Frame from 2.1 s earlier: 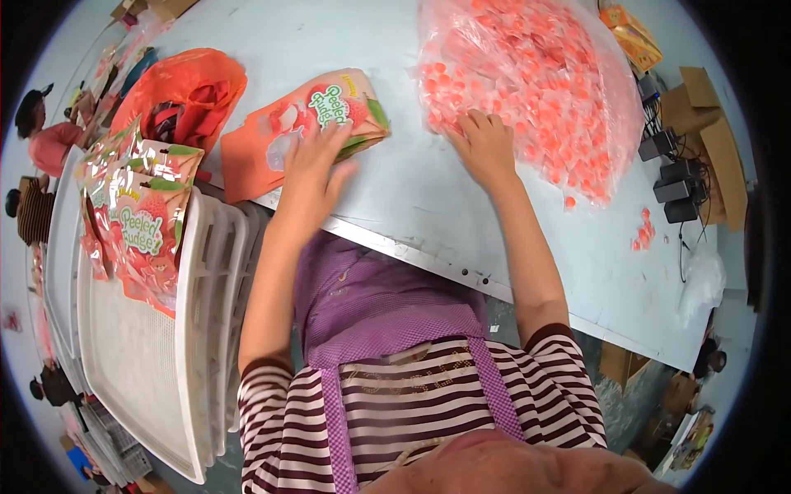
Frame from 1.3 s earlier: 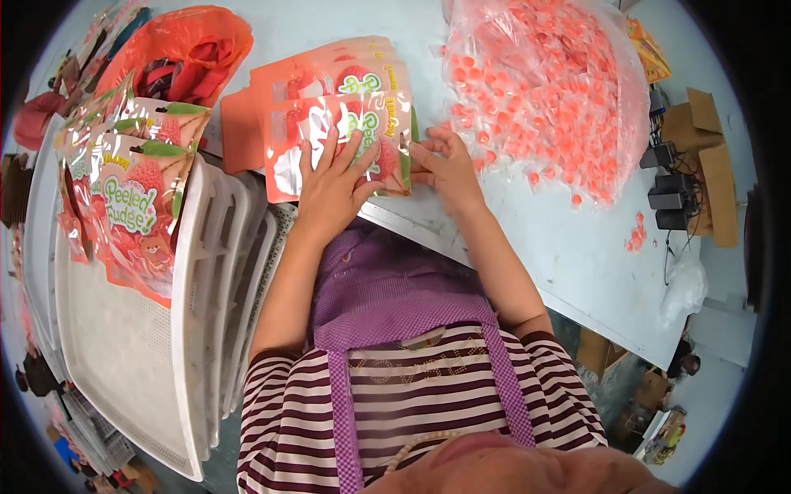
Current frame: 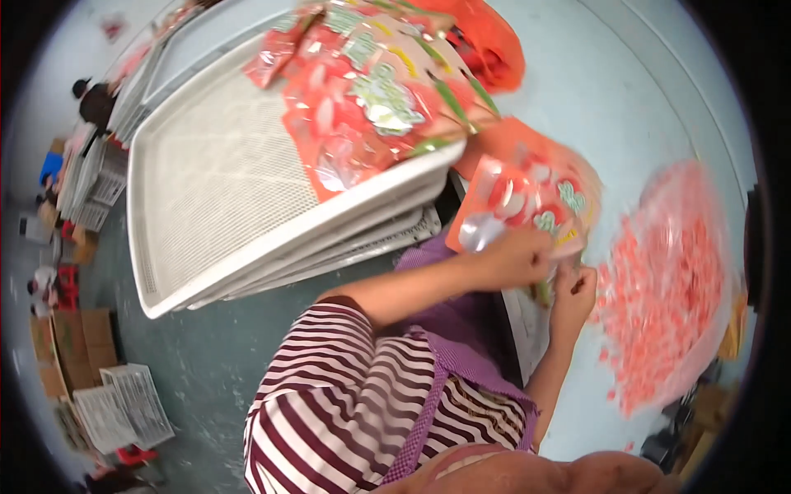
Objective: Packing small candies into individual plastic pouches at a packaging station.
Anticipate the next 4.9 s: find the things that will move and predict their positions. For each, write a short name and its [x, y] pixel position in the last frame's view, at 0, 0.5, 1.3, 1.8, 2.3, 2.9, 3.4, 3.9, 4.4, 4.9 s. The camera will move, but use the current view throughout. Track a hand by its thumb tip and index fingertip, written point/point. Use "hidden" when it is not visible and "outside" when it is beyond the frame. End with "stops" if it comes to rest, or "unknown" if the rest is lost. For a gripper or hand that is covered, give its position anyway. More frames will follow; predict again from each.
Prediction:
pink Peeled Fudge pouch: [519, 212] [540, 234] [536, 239] [532, 230] [535, 228] stops
handful of wrapped red candies: hidden hidden hidden [597, 358] [581, 381] [576, 379] [575, 373] [574, 411] [568, 415] [569, 416]
left hand: [543, 266]/[533, 261] [506, 291]/[543, 310] [528, 260]/[534, 254] [543, 254]/[540, 248] [543, 253]/[543, 246] [542, 252]/[541, 245] [544, 255]/[541, 250] [540, 253]/[539, 248] [535, 251]/[539, 241] [534, 248]/[538, 238]
right hand: [560, 270]/[563, 271] [543, 289]/[551, 274] [586, 341]/[605, 333] [588, 354]/[597, 349] [582, 410]/[593, 408] [575, 378]/[590, 371] [581, 367]/[596, 359] [583, 415]/[588, 413] [585, 430]/[591, 427] [588, 459]/[589, 448]

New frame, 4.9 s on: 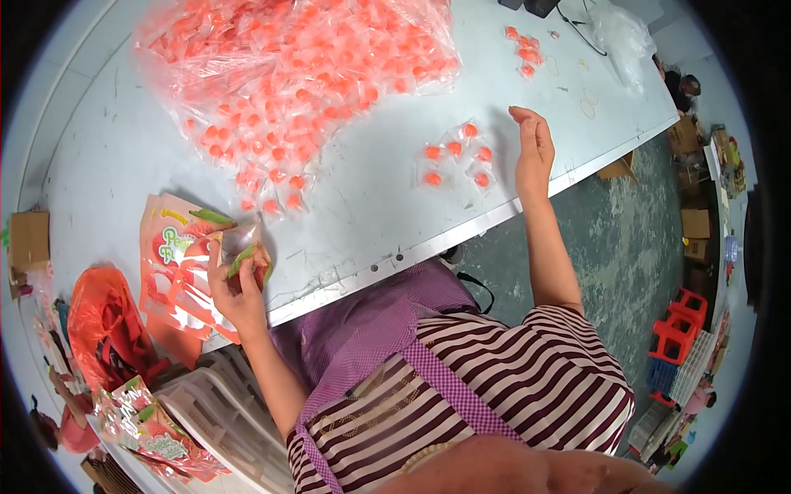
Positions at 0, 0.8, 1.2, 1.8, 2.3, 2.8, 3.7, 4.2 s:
handful of wrapped red candies: [457, 156] [457, 156] [457, 156] [457, 152] [452, 157] [476, 142] [461, 145] [461, 145]
right hand: [527, 117]/[511, 111] [382, 104]/[376, 85] [353, 142]/[346, 135] [487, 145]/[486, 127] [457, 153]/[457, 132] [413, 139]/[410, 122] [395, 143]/[375, 127] [380, 177]/[366, 164]

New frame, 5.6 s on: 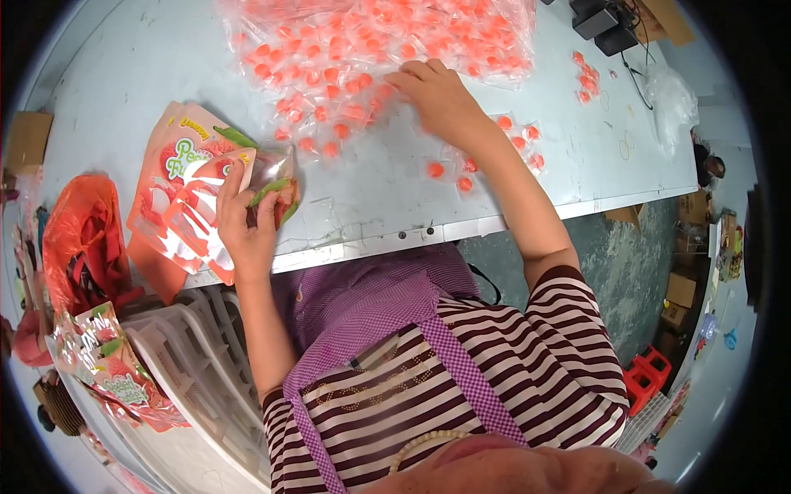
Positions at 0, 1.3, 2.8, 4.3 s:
pink Peeled Fudge pouch: [225, 207] [226, 208] [226, 207] [299, 223]
handful of wrapped red candies: [455, 170] [451, 159] [431, 162] [376, 171]
left hand: [268, 193]/[252, 199] [266, 193]/[251, 196] [259, 198]/[249, 193] [349, 224]/[347, 205]
right hand: [412, 99]/[397, 80] [432, 119]/[422, 108] [418, 179]/[417, 149] [357, 177]/[351, 173]

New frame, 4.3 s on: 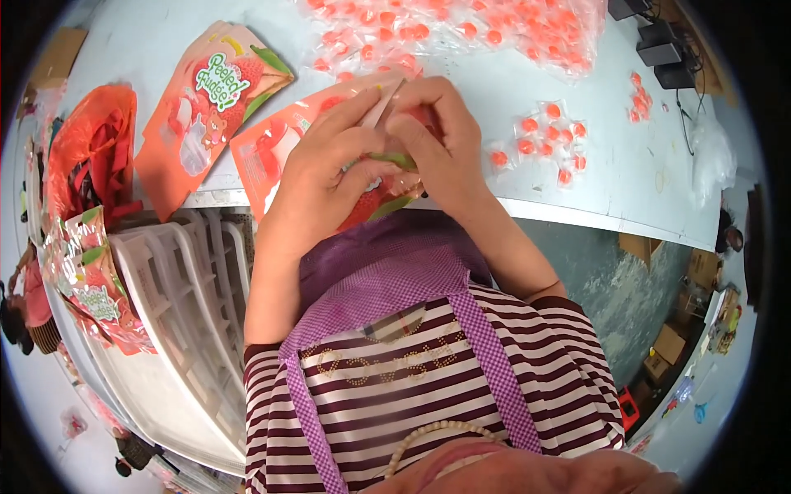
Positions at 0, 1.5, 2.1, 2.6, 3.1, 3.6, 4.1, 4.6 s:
pink Peeled Fudge pouch: [324, 154] [328, 183] [392, 168] [433, 148] [426, 151] [415, 171] [437, 182] [388, 179]
handful of wrapped red candies: [549, 141] [549, 141] [552, 144] [584, 140] [546, 125] [495, 119] [483, 163] [412, 188]
handful of wrapped red candies: [418, 121] [326, 174] [397, 168] hidden hidden hidden hidden hidden
left hand: [376, 168]/[379, 147] [300, 224]/[281, 202] [374, 186]/[354, 188] [432, 152]/[445, 145] [451, 155]/[459, 144] [447, 147]/[448, 140] [420, 176]/[415, 174] [364, 212]/[350, 198]
right hand: [398, 117]/[392, 116] [475, 150]/[490, 123] [501, 141]/[520, 125] [586, 115]/[584, 124] [590, 92]/[558, 93] [508, 93]/[500, 92] [475, 195]/[454, 146] [491, 132]/[503, 105]

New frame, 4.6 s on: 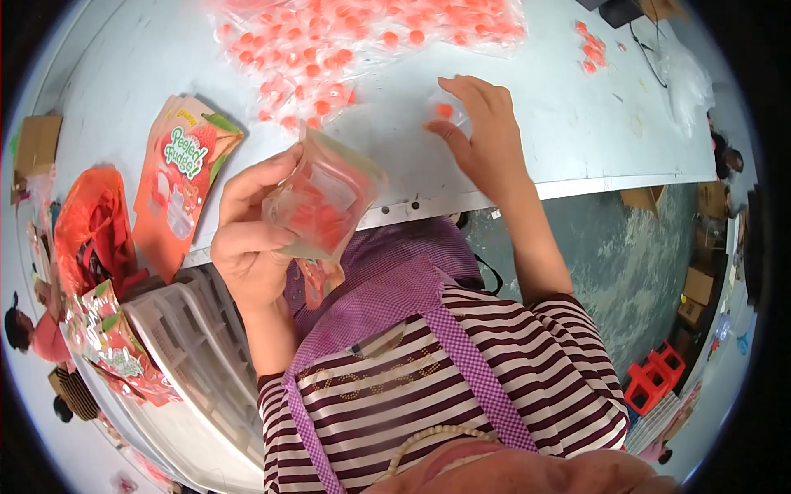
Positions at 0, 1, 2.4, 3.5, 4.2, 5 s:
pink Peeled Fudge pouch: [321, 210] [312, 287] [208, 236] [221, 273] [246, 287] [249, 308]
left hand: [303, 245]/[294, 235] [318, 261]/[316, 264] [203, 297]/[193, 284] [207, 322]/[197, 319] [236, 311]/[216, 308] [247, 332]/[222, 335]
right hand: [435, 130]/[440, 100] [348, 280]/[307, 252] [212, 201]/[217, 193] [225, 225]/[202, 219] [240, 255]/[220, 252] [238, 289]/[228, 300]

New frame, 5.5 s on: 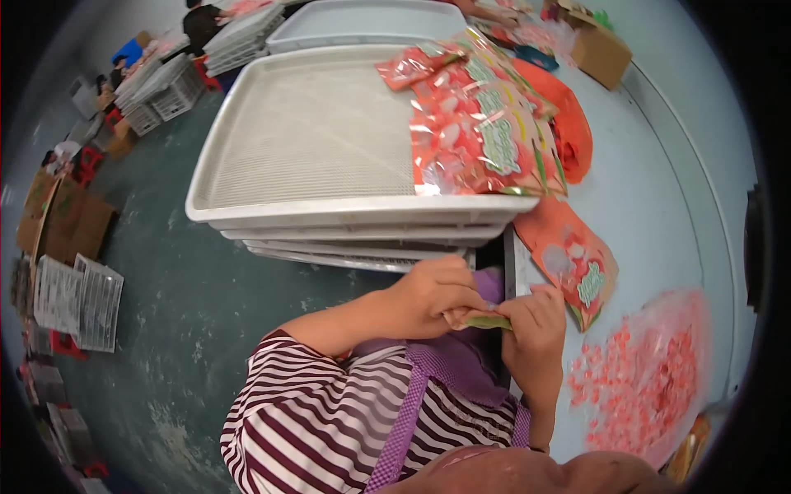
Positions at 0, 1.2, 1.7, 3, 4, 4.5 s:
pink Peeled Fudge pouch: [482, 321] [479, 158] stops
filled pink candy pouch: [418, 64] [429, 78] [440, 84] [470, 83] stops
left hand: [474, 314]/[487, 308] [419, 96]/[400, 79] [406, 62]/[386, 53] [460, 45]/[444, 24] [535, 303]/[557, 286] [536, 304]/[558, 287]
right hand: [508, 316]/[505, 311] [471, 302]/[475, 294] [471, 302]/[475, 295] [467, 304]/[472, 299] [598, 307]/[596, 304] [593, 311]/[590, 311]

